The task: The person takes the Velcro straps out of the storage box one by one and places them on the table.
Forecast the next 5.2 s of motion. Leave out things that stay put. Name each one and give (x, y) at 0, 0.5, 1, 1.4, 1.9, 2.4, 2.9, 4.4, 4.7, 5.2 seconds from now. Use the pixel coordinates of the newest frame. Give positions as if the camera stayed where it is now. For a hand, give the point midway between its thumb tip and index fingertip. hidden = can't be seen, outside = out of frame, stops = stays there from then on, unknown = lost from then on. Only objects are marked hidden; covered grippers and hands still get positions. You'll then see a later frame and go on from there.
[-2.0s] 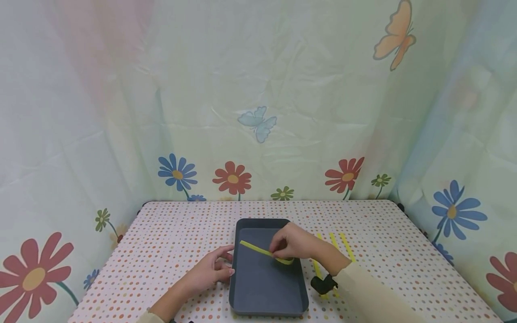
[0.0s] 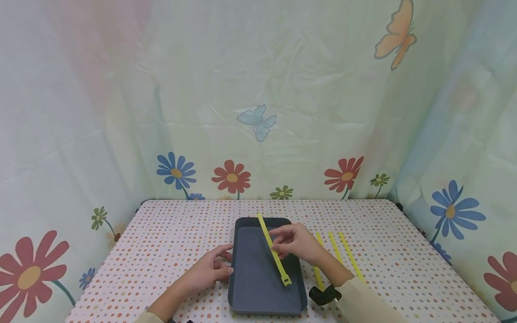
yellow Velcro strap: (272, 249) (276, 249) (286, 248) (295, 250) (310, 254) (323, 255) (336, 253) (366, 263) stops
right hand: (281, 241) (285, 239) (295, 238) (305, 239) (319, 243) (333, 245) (345, 243) (373, 253) stops

